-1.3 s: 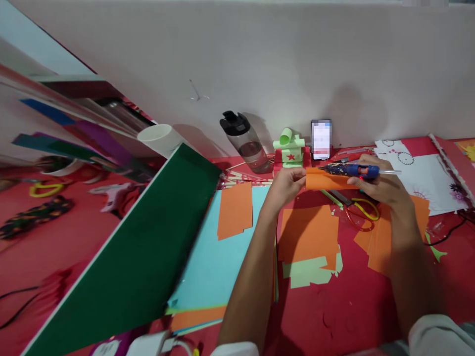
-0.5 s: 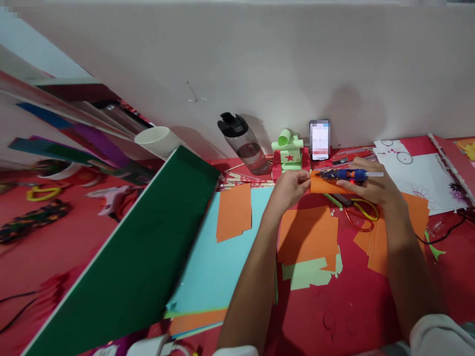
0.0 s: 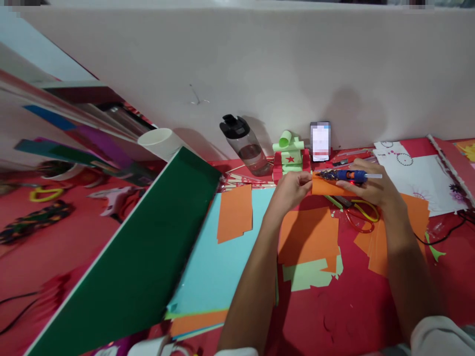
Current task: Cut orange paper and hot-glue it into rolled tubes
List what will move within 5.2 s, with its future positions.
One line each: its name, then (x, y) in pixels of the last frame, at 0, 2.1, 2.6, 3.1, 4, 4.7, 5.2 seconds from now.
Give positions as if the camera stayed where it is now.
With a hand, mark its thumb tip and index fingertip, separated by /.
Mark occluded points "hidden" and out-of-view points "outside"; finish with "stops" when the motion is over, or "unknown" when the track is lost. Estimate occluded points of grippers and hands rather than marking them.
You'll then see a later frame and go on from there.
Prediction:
orange paper tube: (333, 187) (333, 186) (327, 179) stops
blue hot glue gun: (346, 176) hidden (358, 172) (361, 171) (365, 171) (368, 170) (370, 169)
left hand: (313, 185)/(315, 189) (312, 183)/(313, 188) (304, 181)/(306, 185) stops

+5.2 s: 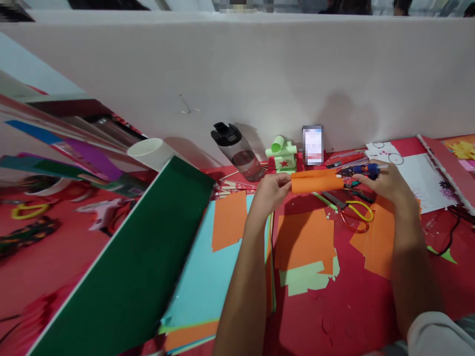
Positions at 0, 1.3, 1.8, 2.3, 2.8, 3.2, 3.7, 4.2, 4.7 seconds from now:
orange paper tube: (318, 182) (330, 190) (330, 190) (328, 190) (328, 190) (328, 190) (327, 188) (325, 187) (322, 186)
blue hot glue gun: (361, 170) (343, 175) (340, 177) (340, 177) (337, 176) (336, 178) (339, 175) stops
left hand: (297, 184)/(298, 187) (306, 189)/(309, 192) (306, 190)/(309, 194) (305, 189)/(307, 193) (306, 189)/(309, 192) (308, 190)/(310, 193) (304, 188)/(306, 192) (303, 187)/(305, 191) (300, 186)/(302, 190)
right hand: (354, 175)/(360, 174) (335, 180)/(349, 180) (331, 183)/(345, 180) (332, 183)/(346, 181) (329, 184)/(343, 180) (328, 183)/(345, 181) (330, 181)/(345, 179) (331, 180)/(346, 179) (333, 179)/(348, 178)

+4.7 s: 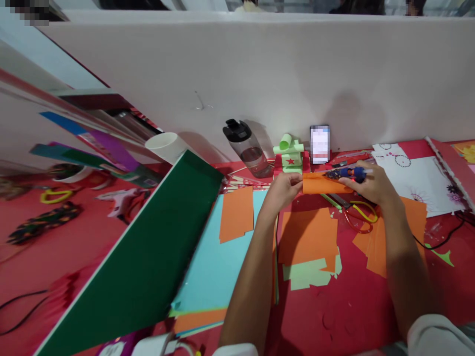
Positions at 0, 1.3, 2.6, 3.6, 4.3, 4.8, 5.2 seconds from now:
orange paper tube: (328, 185) (321, 181) (318, 179) (313, 176) (316, 179) (321, 180) (326, 181)
blue hot glue gun: (347, 173) (367, 169) (378, 165) (404, 163) (390, 179) (402, 181) (402, 181)
left hand: (306, 184)/(307, 188) (306, 182)/(303, 187) (302, 183)/(300, 185) (298, 183)/(295, 184) (302, 184)/(297, 186) (307, 185)/(303, 188) (308, 184)/(306, 186)
right hand: (340, 178)/(354, 179) (349, 176)/(358, 176) (357, 171)/(360, 174) (389, 176)/(392, 174) (384, 187)/(395, 183) (382, 175)/(388, 166) (353, 186)/(348, 165)

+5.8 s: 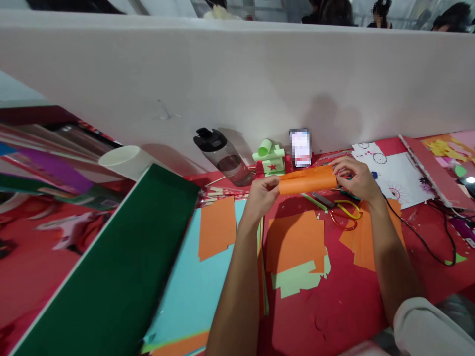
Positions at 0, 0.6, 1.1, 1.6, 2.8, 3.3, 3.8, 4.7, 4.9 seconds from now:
orange paper tube: (307, 180) (310, 180) (312, 184) (315, 185) (313, 186) (310, 180) (313, 179) (317, 184) (320, 189)
left hand: (291, 186)/(289, 187) (293, 184)/(290, 187) (294, 186)/(292, 188) (295, 185)/(296, 188) (298, 189)/(295, 190) (291, 188)/(290, 189) (291, 186)/(291, 189) (298, 187)/(296, 190) (301, 189)/(299, 192)
right hand: (335, 177)/(334, 176) (335, 175)/(337, 173) (329, 185)/(329, 155) (326, 190)/(318, 171) (325, 191)/(317, 175) (330, 178)/(332, 174) (332, 173)/(339, 171) (330, 182)/(326, 168) (326, 194)/(318, 179)

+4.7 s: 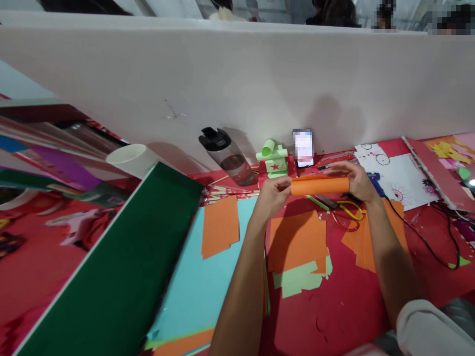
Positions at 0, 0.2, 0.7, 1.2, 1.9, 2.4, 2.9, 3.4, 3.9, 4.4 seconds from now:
orange paper tube: (320, 185) (323, 190) (323, 193) (320, 195) (319, 192) (317, 187) (312, 183) (304, 180) (310, 184) (326, 179)
left hand: (301, 187)/(299, 190) (304, 190)/(301, 192) (308, 197)/(308, 195) (311, 198)/(313, 194) (303, 196)/(308, 187) (303, 189)/(304, 181) (297, 188)/(294, 181) (295, 193)/(288, 184) (292, 187)/(288, 182) (299, 180)/(299, 178)
right hand: (333, 183)/(329, 168) (329, 195)/(321, 179) (330, 202)/(320, 187) (329, 201)/(319, 193) (332, 186)/(329, 182) (331, 184)/(327, 180) (330, 180)/(331, 177) (333, 173)/(329, 170) (332, 183)/(328, 175) (337, 183)/(334, 173)

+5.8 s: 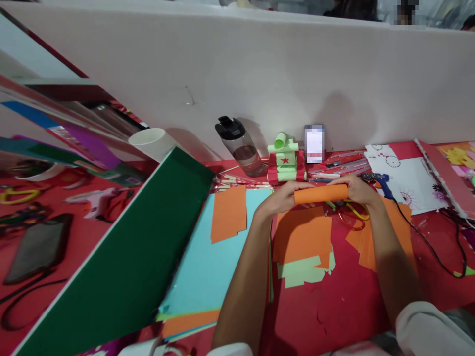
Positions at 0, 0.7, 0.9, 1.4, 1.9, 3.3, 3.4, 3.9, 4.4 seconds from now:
orange paper tube: (321, 194) (328, 196) (328, 194) (319, 185) (310, 189) (305, 192) (303, 193) (304, 196) (304, 199)
orange paper sheet: (302, 233) (302, 233) (302, 233) (302, 233) (302, 233) (302, 233) (305, 233) (317, 190) (331, 177)
left hand: (313, 205)/(321, 198) (322, 204)/(328, 189) (320, 198)/(323, 189) (301, 185)/(303, 185) (287, 189)/(290, 191) (300, 213)/(306, 216) (307, 210)/(306, 213) (307, 177)/(300, 178) (306, 188)/(310, 177)
right hand: (337, 196)/(325, 194) (340, 196)/(325, 194) (343, 196)/(327, 194) (338, 184)/(328, 183) (333, 185)/(328, 188) (328, 193)/(323, 193) (326, 194)/(321, 195) (344, 165)/(330, 170) (339, 174)/(338, 168)

